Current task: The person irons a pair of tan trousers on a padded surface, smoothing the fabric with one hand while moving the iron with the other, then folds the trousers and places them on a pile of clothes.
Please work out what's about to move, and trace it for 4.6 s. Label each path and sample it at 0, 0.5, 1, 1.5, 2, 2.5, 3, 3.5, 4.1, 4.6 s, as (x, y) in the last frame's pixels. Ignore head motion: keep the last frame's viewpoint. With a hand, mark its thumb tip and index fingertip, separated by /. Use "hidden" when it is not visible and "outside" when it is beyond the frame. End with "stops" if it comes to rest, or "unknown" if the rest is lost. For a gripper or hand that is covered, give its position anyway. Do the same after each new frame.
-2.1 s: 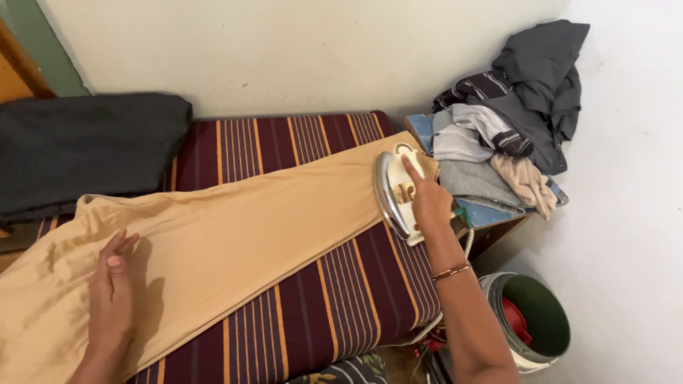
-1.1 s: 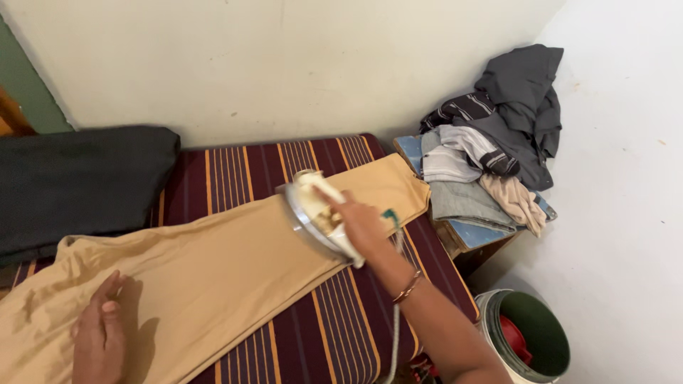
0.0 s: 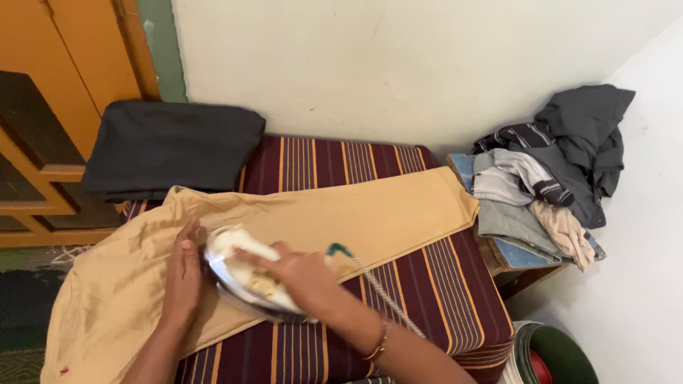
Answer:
cream and chrome clothes iron: (256, 277) (339, 227) (449, 202) (331, 249) (305, 254) (424, 203) (427, 223) (436, 218) (430, 199) (406, 209)
left hand: (186, 238)/(195, 220) (189, 238)/(191, 220) (199, 238)/(200, 224) (197, 236)/(200, 222) (188, 237)/(191, 219) (201, 234)/(199, 223) (207, 241)/(200, 225) (248, 251)/(236, 219) (280, 225)/(272, 202) (281, 227)/(271, 203)
right hand: (267, 273)/(236, 252) (358, 222)/(335, 200) (467, 199)/(456, 168) (341, 240)/(324, 218) (307, 252)/(289, 226) (449, 198)/(433, 166) (452, 220)/(432, 189) (450, 215)/(441, 184) (448, 196)/(434, 164) (430, 207)/(409, 175)

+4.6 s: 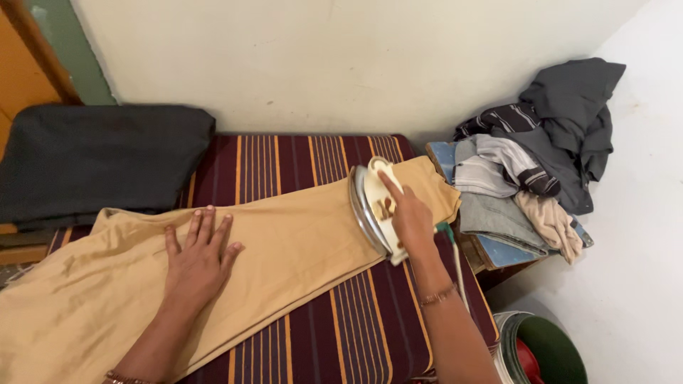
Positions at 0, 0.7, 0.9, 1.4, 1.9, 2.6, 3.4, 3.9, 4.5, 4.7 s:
cream and chrome clothes iron: (379, 210) (344, 248) (334, 218) (301, 275) (278, 241) (235, 241) (176, 294) (114, 287) (176, 320) (253, 269)
left hand: (237, 243)/(226, 215) (232, 266)/(223, 234) (231, 263)/(223, 230) (184, 283)/(173, 244) (178, 282)/(171, 245) (176, 277)/(163, 241) (54, 248)/(102, 223) (34, 253)/(81, 222) (80, 258)/(104, 228) (86, 258)/(110, 232)
right hand: (405, 207)/(380, 173) (377, 236)/(348, 204) (365, 207)/(335, 173) (347, 257)/(304, 227) (319, 226)/(279, 194) (286, 223)/(240, 190) (255, 270)/(193, 242) (190, 256)/(126, 227) (240, 289)/(194, 264) (304, 247)/(266, 216)

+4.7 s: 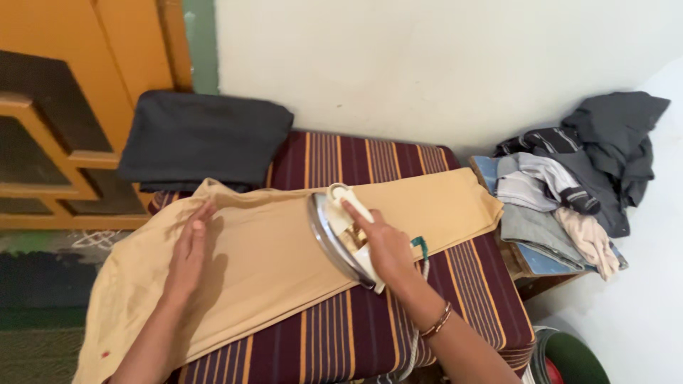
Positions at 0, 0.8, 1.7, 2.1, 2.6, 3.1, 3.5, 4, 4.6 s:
cream and chrome clothes iron: (348, 238) (469, 191) (550, 287) (560, 274) (543, 282) (558, 286) stops
tan trousers: (272, 251) (272, 251) (272, 251) (272, 251) (272, 251) (272, 251) (274, 241) (268, 250) (291, 297)
left hand: (198, 220)/(210, 202) (216, 225)/(217, 212) (267, 343)/(269, 291) (214, 347)/(241, 306) (141, 357)/(171, 308) (119, 345)/(140, 315) (133, 330)/(130, 302) (145, 307)/(133, 282) (110, 262)/(99, 234)
right hand: (371, 232)/(343, 201) (474, 195)/(466, 164) (534, 274)/(546, 269) (550, 271)/(557, 268) (524, 288)/(535, 288) (433, 306)/(416, 293) (415, 256)/(404, 250) (458, 214)/(445, 205) (575, 166)/(582, 162)

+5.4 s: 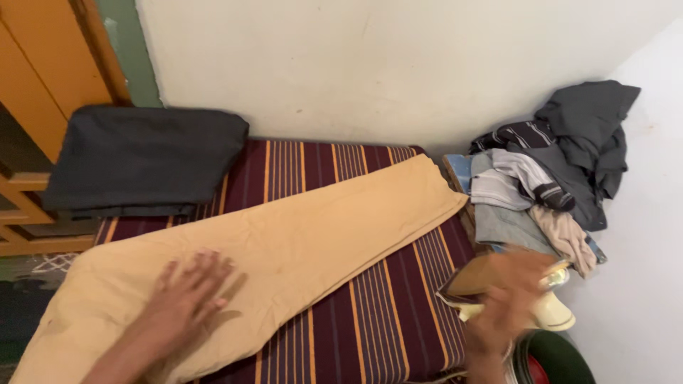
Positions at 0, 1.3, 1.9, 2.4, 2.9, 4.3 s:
cream and chrome clothes iron: (507, 290) (289, 276) (285, 249) (298, 232) (336, 272) (376, 225)
left hand: (226, 306)/(234, 264) (195, 272)/(204, 253) (201, 276)/(201, 254) (223, 285)/(216, 261) (229, 294)/(217, 260) (227, 294)/(215, 264)
right hand: (498, 281)/(505, 255) (302, 256)/(316, 250) (293, 237)/(297, 204) (317, 220)/(292, 189) (362, 265)/(334, 226) (397, 220)/(377, 186)

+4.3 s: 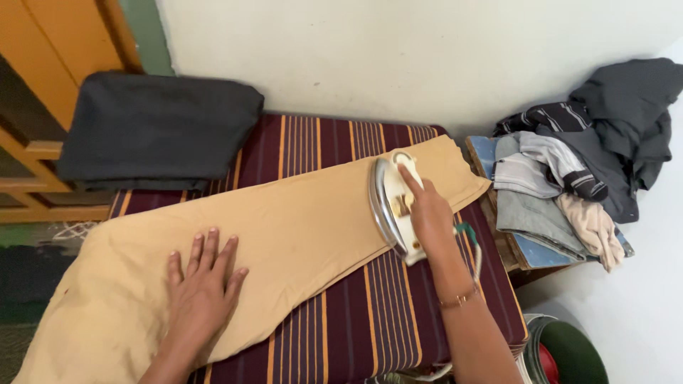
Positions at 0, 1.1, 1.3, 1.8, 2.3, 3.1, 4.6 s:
cream and chrome clothes iron: (398, 207) (446, 210) (451, 178) (457, 207) (457, 170) (395, 174) (262, 222)
left hand: (243, 268)/(232, 237) (237, 269)/(226, 237) (237, 267)/(228, 236) (235, 267)/(226, 236) (237, 269)/(230, 237) (241, 260)/(230, 230) (160, 297)/(141, 267)
right hand: (421, 203)/(402, 166) (469, 209)/(457, 170) (475, 172)/(462, 140) (480, 201)/(472, 166) (478, 163)/(463, 132) (415, 168)/(398, 131) (293, 211)/(244, 193)

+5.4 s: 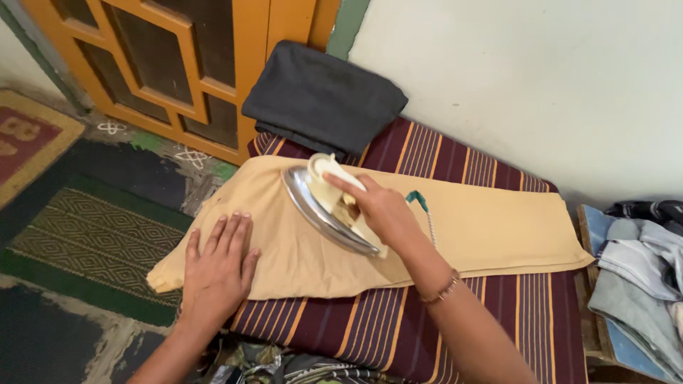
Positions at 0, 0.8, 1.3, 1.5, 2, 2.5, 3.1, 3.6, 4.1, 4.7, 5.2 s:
cream and chrome clothes iron: (333, 207) (304, 226) (369, 271) (384, 234) (418, 262) (441, 214) (482, 243) (504, 263) (546, 246) (559, 257) (487, 320)
left hand: (255, 251)/(243, 215) (248, 249)/(227, 210) (246, 255)/(239, 227) (246, 253)/(241, 228) (244, 256)/(240, 231) (242, 255)/(239, 231) (232, 267)/(229, 238) (221, 269)/(217, 242) (208, 266)/(206, 244) (225, 264)/(219, 234) (363, 294)/(378, 284)
right hand: (361, 204)/(328, 175) (336, 218)/(294, 198) (393, 265)/(363, 244) (404, 232)/(384, 200) (450, 272)/(428, 222) (469, 214)/(456, 170) (514, 246)/(504, 203) (537, 272)/(528, 226) (564, 247)/(574, 212) (585, 257)/(583, 220) (515, 323)/(494, 289)

